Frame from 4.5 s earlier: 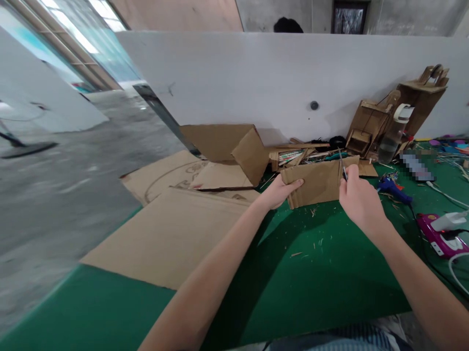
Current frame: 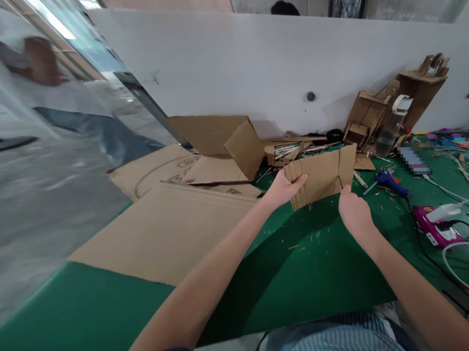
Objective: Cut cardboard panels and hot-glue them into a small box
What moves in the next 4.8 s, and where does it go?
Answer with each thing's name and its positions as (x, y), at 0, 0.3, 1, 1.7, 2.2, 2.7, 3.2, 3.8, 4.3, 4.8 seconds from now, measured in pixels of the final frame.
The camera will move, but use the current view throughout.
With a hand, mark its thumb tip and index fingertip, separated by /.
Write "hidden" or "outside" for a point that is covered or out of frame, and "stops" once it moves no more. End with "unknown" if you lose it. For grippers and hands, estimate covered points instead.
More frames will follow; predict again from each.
rectangular cardboard panel: (317, 177) (317, 177) (287, 178) (286, 178) (286, 179) (288, 178) (286, 178) stops
utility knife: (341, 183) (340, 181) (315, 181) (313, 179) (315, 183) (316, 185) (317, 188) stops
left hand: (308, 175)/(309, 168) (307, 174)/(308, 168) (280, 177)/(278, 172) (280, 178)/(279, 172) (280, 178)/(278, 172) (281, 179)/(279, 173) (280, 179)/(279, 173) (278, 177)/(277, 170) (276, 178)/(274, 172) (282, 182)/(276, 174)
right hand: (345, 197)/(345, 198) (343, 191)/(342, 194) (324, 193)/(320, 192) (325, 190)/(321, 188) (327, 196)/(321, 192) (327, 197)/(323, 192) (328, 198)/(323, 196) (329, 200)/(323, 198) (329, 200)/(327, 198) (337, 203)/(321, 188)

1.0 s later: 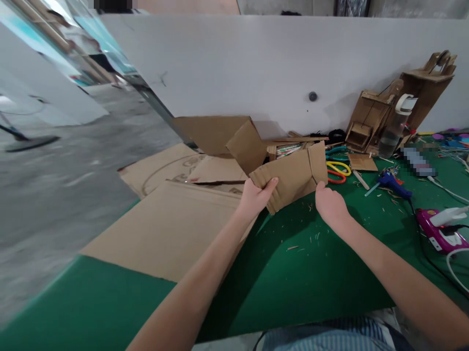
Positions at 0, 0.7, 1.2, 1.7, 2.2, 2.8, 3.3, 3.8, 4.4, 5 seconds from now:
rectangular cardboard panel: (286, 178) (285, 178) (285, 179) (287, 178) (285, 178) (285, 179) (284, 178) (283, 177) (264, 174) (287, 179)
utility knife: (315, 181) (313, 179) (315, 184) (316, 185) (317, 188) (317, 189) (319, 191) (318, 189) (323, 195) (338, 179)
left hand: (278, 177)/(277, 172) (279, 178)/(278, 172) (279, 178)/(278, 172) (279, 179)/(278, 173) (278, 179)/(278, 172) (277, 177)/(277, 170) (275, 178)/(274, 171) (281, 182)/(275, 173) (264, 175)/(258, 173) (271, 178)/(267, 170)
right hand: (323, 193)/(320, 192) (325, 191)/(321, 188) (327, 196)/(321, 192) (327, 198)/(323, 193) (328, 198)/(323, 197) (328, 201)/(323, 199) (329, 200)/(327, 199) (337, 204)/(321, 188) (344, 212)/(326, 195) (343, 188)/(338, 186)

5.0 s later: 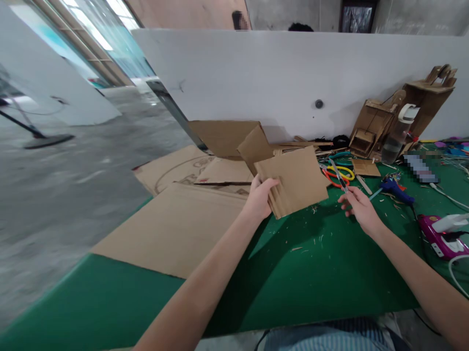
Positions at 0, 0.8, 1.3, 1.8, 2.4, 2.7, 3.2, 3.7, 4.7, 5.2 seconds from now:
rectangular cardboard panel: (293, 181) (326, 193) (315, 169) (294, 165) (276, 147) (276, 143) (290, 173) (301, 183) (281, 170) (277, 167)
utility knife: (342, 183) (358, 169) (364, 177) (347, 183) (333, 184) (302, 180) hidden hidden (304, 196) (304, 196)
orange and yellow scissors: (336, 175) (336, 175) (336, 175) (336, 175) (336, 175) (336, 175) (336, 175) (332, 172) (350, 189) (355, 188)
left hand: (278, 180)/(274, 173) (316, 166)/(316, 173) (298, 155)/(296, 152) (277, 141)/(276, 143) (255, 135)/(249, 138) (251, 133)/(245, 136) (275, 146)/(274, 147) (299, 162)/(296, 149) (268, 144)/(262, 146) (265, 143)/(259, 146)
right hand: (347, 192)/(341, 190) (351, 188)/(351, 189) (364, 178)/(357, 190) (348, 187)/(347, 200) (339, 205)/(331, 192) (306, 195)/(299, 177) (338, 180)/(337, 173) (333, 183)/(337, 172) (337, 201)/(347, 194) (338, 200)/(348, 193)

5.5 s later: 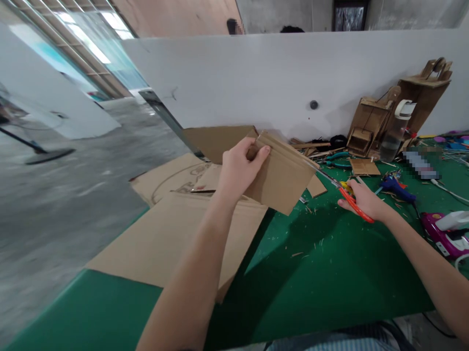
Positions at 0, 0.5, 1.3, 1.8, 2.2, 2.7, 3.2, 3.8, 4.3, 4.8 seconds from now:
rectangular cardboard panel: (281, 175) (285, 175) (278, 174) (282, 177) (282, 177) (288, 180) (293, 183) (296, 186) (298, 187) (299, 188)
left hand: (266, 149)/(259, 154) (271, 151)/(264, 158) (264, 149)/(256, 156) (269, 152)/(258, 161) (270, 153)/(258, 162) (275, 156)/(264, 164) (281, 159)/(272, 166) (287, 162)/(277, 168) (289, 163)/(278, 170) (292, 163)/(279, 171)
right hand: (338, 203)/(347, 194) (338, 203)/(348, 197) (336, 204)/(343, 196) (337, 204)/(347, 200) (338, 201)/(349, 202) (338, 202)/(350, 201) (339, 203)/(351, 201) (340, 202)/(351, 202) stops

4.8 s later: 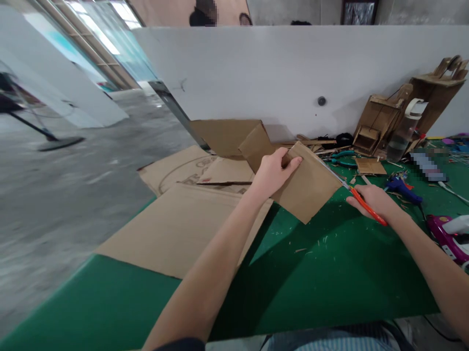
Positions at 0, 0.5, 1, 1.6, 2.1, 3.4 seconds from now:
rectangular cardboard panel: (305, 184) (303, 186) (309, 190) (311, 194) (310, 192) (314, 201)
left hand: (299, 159)/(286, 166) (298, 160)/(283, 166) (305, 163)/(290, 170) (308, 166)/(294, 172) (308, 166)/(295, 171) (314, 172)/(301, 177)
right hand: (348, 198)/(360, 202) (343, 201)/(357, 204) (343, 197)/(357, 205) (344, 198)/(356, 206) (341, 197)/(354, 207) (338, 197)/(354, 207)

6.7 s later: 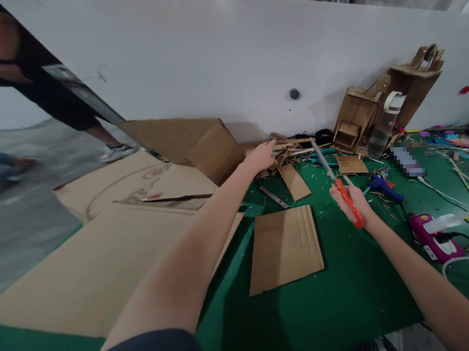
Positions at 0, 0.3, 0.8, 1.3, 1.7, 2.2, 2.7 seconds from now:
orange and yellow scissors: (343, 192) (347, 185) (330, 178) (331, 172) stops
folded cardboard sheet: (191, 145) (191, 145) (191, 145) (189, 147) (203, 151) (203, 152) (195, 148)
left hand: (274, 154)/(276, 143) (292, 203)/(288, 195) (290, 201)/(292, 194) (219, 166)/(213, 156) (241, 168)/(234, 158) (273, 200)/(280, 197) (245, 187)/(253, 183)
right hand: (326, 190)/(339, 203) (332, 181)/(336, 191) (327, 187)/(334, 189) (310, 193)/(311, 178) (309, 210)/(309, 203) (312, 201)/(312, 193) (311, 201)/(311, 195)

